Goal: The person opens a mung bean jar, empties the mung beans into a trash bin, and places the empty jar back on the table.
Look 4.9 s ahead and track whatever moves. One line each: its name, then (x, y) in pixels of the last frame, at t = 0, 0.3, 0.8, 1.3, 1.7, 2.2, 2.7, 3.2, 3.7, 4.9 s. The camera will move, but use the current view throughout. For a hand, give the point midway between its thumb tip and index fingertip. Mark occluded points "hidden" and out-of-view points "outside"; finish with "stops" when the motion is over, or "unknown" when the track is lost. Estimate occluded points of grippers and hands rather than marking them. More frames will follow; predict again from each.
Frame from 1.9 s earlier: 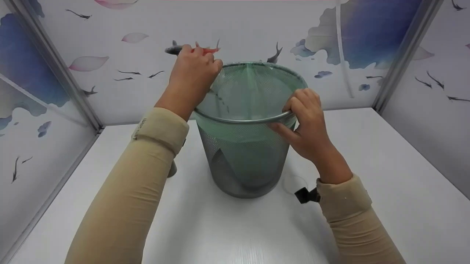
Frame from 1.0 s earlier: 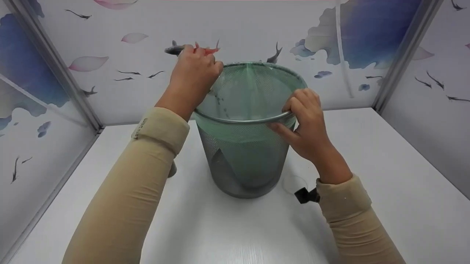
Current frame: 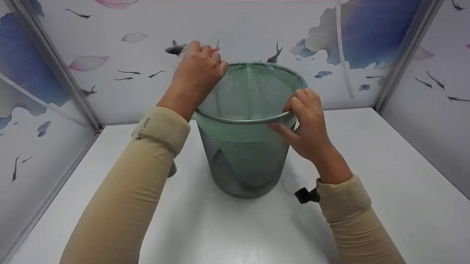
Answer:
clear open plastic jar: (188, 53) (188, 52) (188, 52) (189, 52) (190, 52) (190, 51) (190, 51) (212, 66) (203, 54) (151, 106)
left hand: (213, 70) (214, 70) (214, 70) (214, 71) (216, 69) (215, 70) (217, 66) (213, 62) (208, 54) (162, 92)

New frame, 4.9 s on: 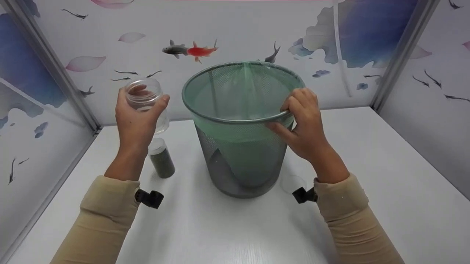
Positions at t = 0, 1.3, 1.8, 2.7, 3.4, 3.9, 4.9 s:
clear open plastic jar: (148, 107) (178, 155) (187, 165) (193, 174) stops
left hand: (159, 93) (189, 146) (197, 159) (204, 169) (202, 162) (169, 136) (157, 148)

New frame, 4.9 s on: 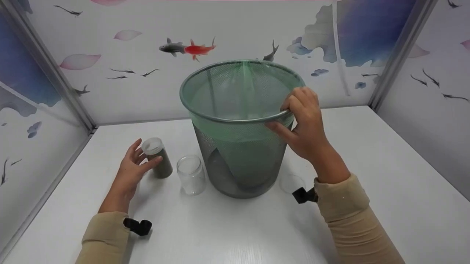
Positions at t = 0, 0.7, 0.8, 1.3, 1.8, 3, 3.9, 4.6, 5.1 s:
lidded jar of mung beans: (158, 158) (156, 160) (154, 162) (145, 163) (142, 157) (206, 176) (237, 202) (239, 208) (241, 207)
left hand: (155, 148) (163, 152) (162, 154) (154, 151) (157, 144) (224, 168) (256, 204) (258, 208) (258, 209)

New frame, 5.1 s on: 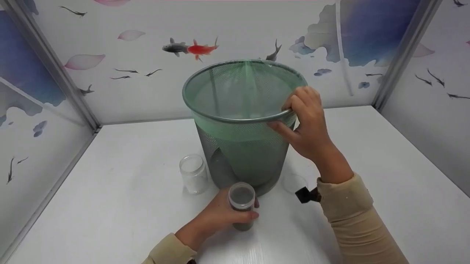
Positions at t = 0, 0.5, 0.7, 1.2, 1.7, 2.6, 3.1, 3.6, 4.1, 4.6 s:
right hand: (280, 117) (277, 118) (277, 118) (279, 146) (245, 191) (237, 195) stops

